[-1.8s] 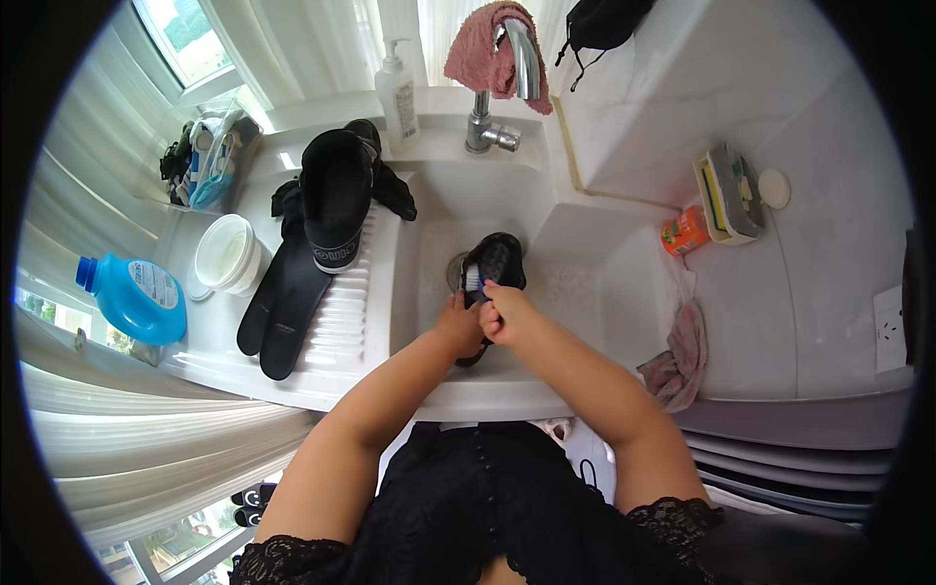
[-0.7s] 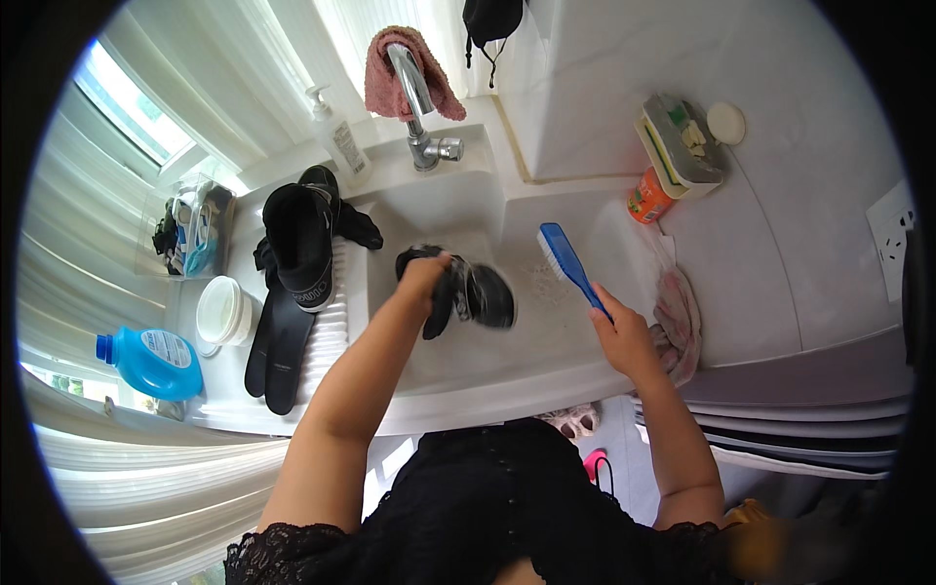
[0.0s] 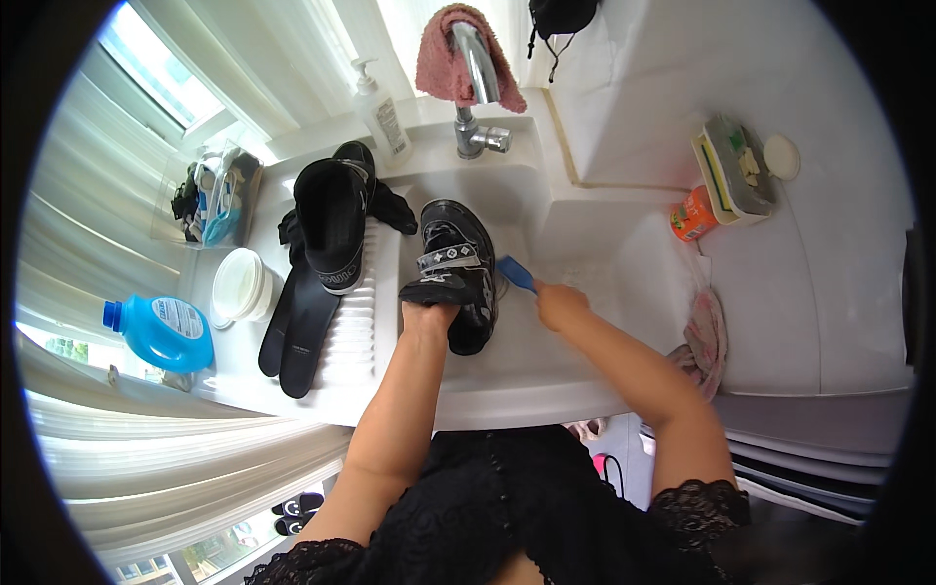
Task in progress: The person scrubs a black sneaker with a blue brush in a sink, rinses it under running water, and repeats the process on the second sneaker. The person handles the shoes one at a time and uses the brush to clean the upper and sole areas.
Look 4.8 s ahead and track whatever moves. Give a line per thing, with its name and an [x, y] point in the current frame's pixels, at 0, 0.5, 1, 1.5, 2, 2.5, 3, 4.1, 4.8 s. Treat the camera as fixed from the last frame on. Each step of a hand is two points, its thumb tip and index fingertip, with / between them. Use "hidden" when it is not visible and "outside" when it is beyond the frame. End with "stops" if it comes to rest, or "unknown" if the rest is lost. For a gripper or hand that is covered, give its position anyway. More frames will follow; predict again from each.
black sneaker: [456, 272] [444, 262] [453, 259] [460, 257] [455, 276] [450, 292] [468, 283] stops
blue scrub brush: [521, 276] [502, 286] [502, 266] [526, 258] [509, 259] [464, 289] [460, 286] [480, 268] [499, 273]
left hand: [425, 268]/[436, 240] [412, 253]/[420, 229] [414, 243]/[426, 225] [422, 241]/[439, 229] [445, 279]/[438, 279] [434, 279]/[450, 279] [457, 292]/[461, 289] [474, 292]/[471, 284] [489, 298]/[485, 289]
right hand: [540, 304]/[539, 286] [541, 329]/[535, 308] [528, 312]/[526, 294] [541, 284]/[542, 270] [541, 295]/[537, 280] [498, 327]/[493, 306] [491, 317]/[488, 299] [506, 298]/[499, 282] [528, 304]/[522, 286]

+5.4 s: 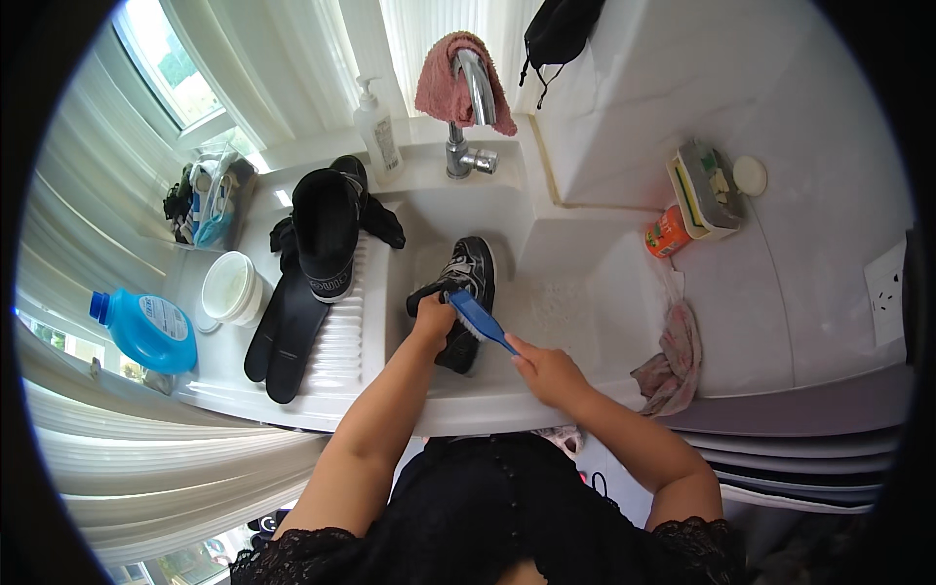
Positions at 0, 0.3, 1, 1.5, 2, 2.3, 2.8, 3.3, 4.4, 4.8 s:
blue scrub brush: [480, 319] [464, 312] [483, 274] [504, 302] [527, 275] [515, 260] [501, 227] [478, 242] [483, 306] [503, 288]
right hand: [520, 355]/[514, 330] [500, 355]/[495, 323] [507, 329]/[508, 302] [529, 358]/[531, 329] [549, 331]/[552, 305] [541, 318]/[542, 290] [528, 279]/[531, 252] [506, 294]/[504, 266] [519, 358]/[516, 330] [526, 341]/[527, 311]

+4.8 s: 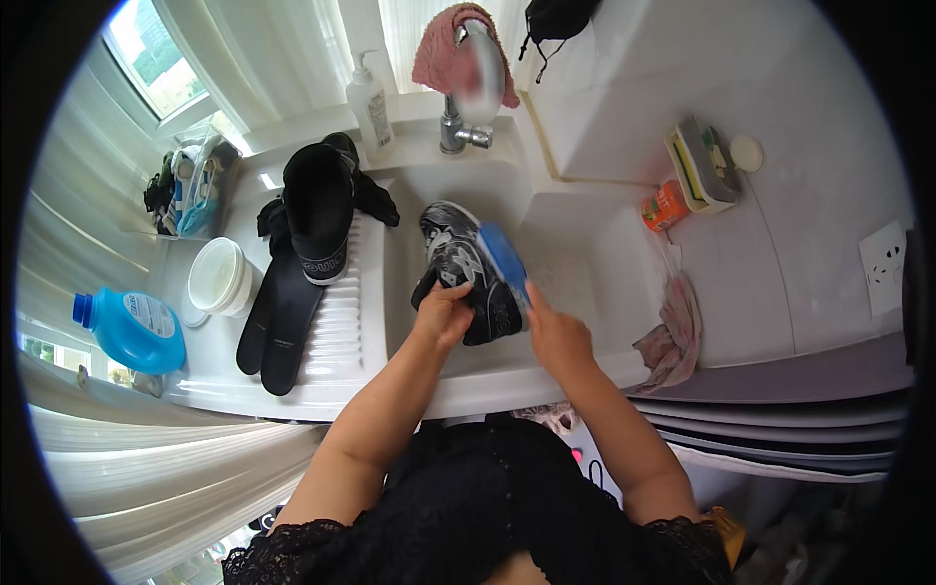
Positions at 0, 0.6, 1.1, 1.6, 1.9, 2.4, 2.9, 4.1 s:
blue scrub brush: [506, 263] [494, 266] [467, 297] [488, 275] [516, 271] [508, 254] [516, 255] [546, 275]
left hand: [469, 283]/[463, 260] [448, 268]/[447, 255] [427, 258]/[457, 254] [463, 271]/[476, 265] [497, 294]/[502, 288] [499, 297]/[497, 286] [502, 297]/[500, 281] [438, 230]/[457, 230]
right hand: [531, 316]/[531, 286] [520, 318]/[519, 289] [507, 355]/[501, 321] [531, 341]/[529, 307] [549, 324]/[546, 290] [536, 315]/[536, 281] [548, 305]/[545, 278] [576, 336]/[574, 305]

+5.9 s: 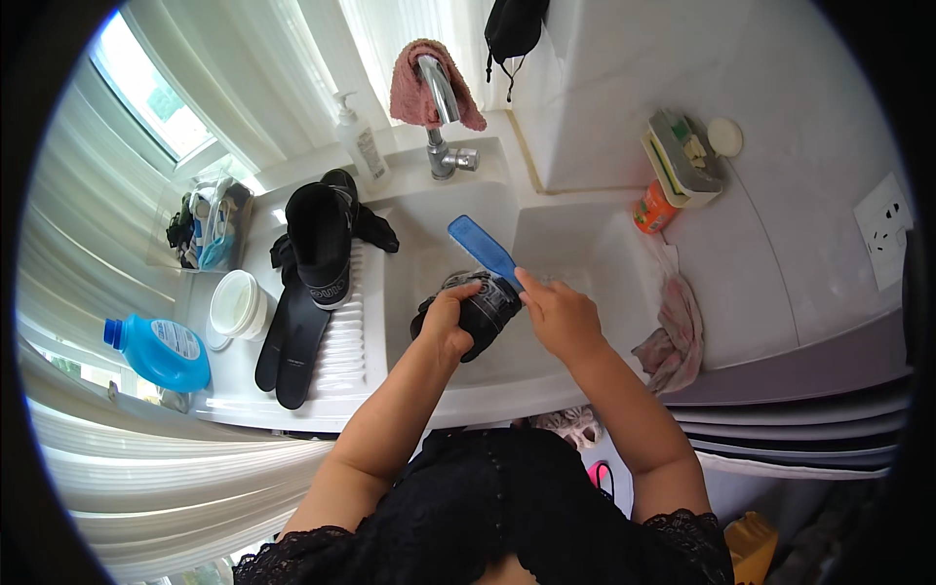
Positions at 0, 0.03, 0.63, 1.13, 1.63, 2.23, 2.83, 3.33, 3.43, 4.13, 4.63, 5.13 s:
black sneaker: [472, 309] [472, 309] [480, 307] [485, 301] [481, 281] [466, 275] [472, 285] [463, 289] [465, 293] [470, 265] [490, 266] [511, 282]
blue scrub brush: [487, 252] [487, 250] [467, 249] [521, 257] [527, 269] [530, 268] [512, 260] [496, 270] [504, 279] [485, 245] [478, 263] [489, 254]
left hand: [471, 279]/[479, 280] [472, 279]/[479, 280] [468, 274]/[482, 276] [499, 285]/[499, 281] [513, 310]/[506, 288] [484, 286]/[483, 270] [439, 262]/[458, 255] [436, 270]/[454, 267] [433, 272]/[451, 268] [442, 239]/[464, 235] [429, 244]/[491, 239] [465, 249]/[521, 252]
right hand: [535, 303]/[528, 276] [534, 301]/[527, 275] [520, 301]/[510, 275] [563, 303]/[558, 276] [564, 310]/[560, 292] [570, 318]/[563, 294] [548, 320]/[548, 293] [523, 323]/[524, 299] [528, 335]/[529, 309] [516, 307]/[515, 278] [522, 322]/[518, 296] [532, 301]/[528, 273]

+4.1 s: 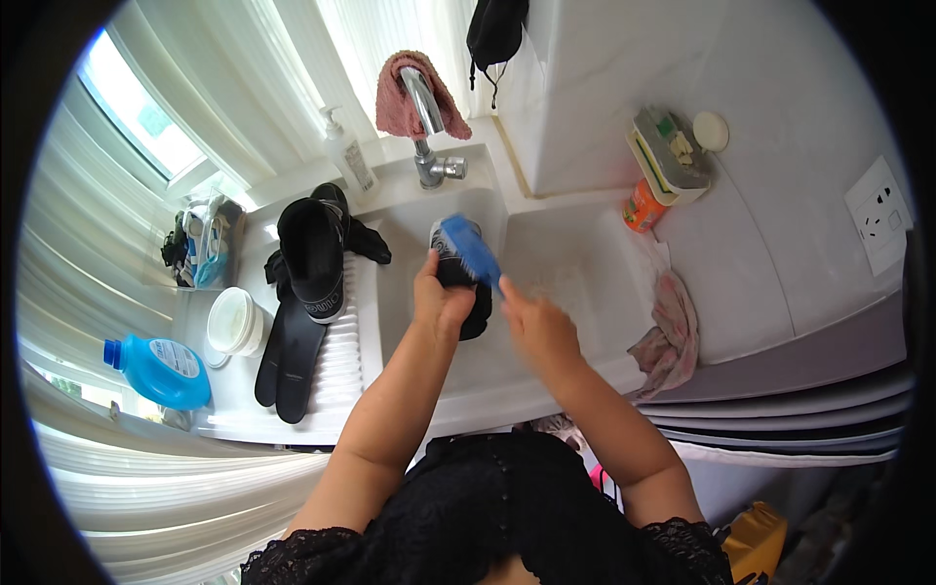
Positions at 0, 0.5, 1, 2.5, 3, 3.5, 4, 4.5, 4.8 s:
black sneaker: [461, 273] [480, 273] [501, 288] [444, 310] [446, 317] [453, 310] [461, 302] stops
blue scrub brush: [474, 253] [468, 271] [478, 261] [468, 294] [450, 307] [452, 308] [427, 298] [469, 309] [437, 299]
left hand: [431, 249]/[453, 244] [419, 255]/[480, 246] [455, 257]/[511, 258] [395, 299]/[407, 295] [395, 300]/[407, 300] [399, 296]/[418, 291] [405, 294]/[439, 284] stops
right hand: [507, 313]/[505, 284] [515, 327]/[509, 302] [523, 306]/[518, 278] [486, 333]/[486, 315] [485, 348]/[482, 328] [493, 355]/[487, 330] [473, 344]/[465, 318] [515, 355]/[506, 331] [484, 346]/[472, 320]

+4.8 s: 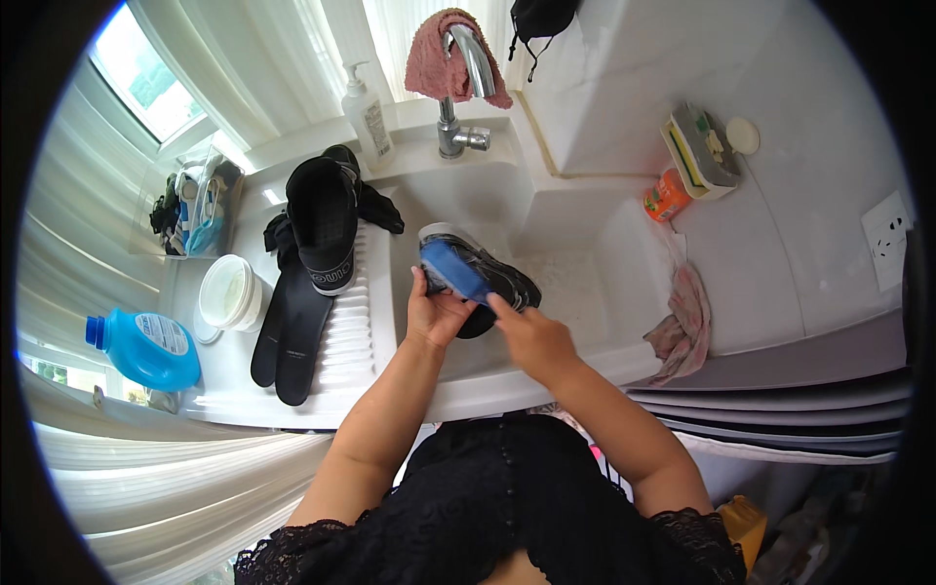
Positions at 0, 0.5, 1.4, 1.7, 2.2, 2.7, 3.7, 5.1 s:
black sneaker: [475, 276] [444, 263] [461, 281] [446, 266] [431, 278] [435, 274] [464, 284] [456, 303]
blue scrub brush: [458, 273] [494, 273] [507, 260] [503, 250] [516, 236] [506, 283] [525, 280] [473, 277]
left hand: [414, 265]/[451, 256] [387, 266]/[420, 251] [461, 266]/[469, 262] [453, 266]/[452, 254] [447, 282]/[442, 265] [442, 309]/[438, 288] [411, 280]/[460, 279] [412, 303]/[437, 307]
right hand: [505, 325]/[495, 297] [516, 320]/[511, 298] [532, 313]/[528, 290] [540, 319]/[535, 289] [539, 301]/[542, 269] [541, 339]/[536, 316] [553, 309]/[547, 296] [514, 309]/[505, 290]

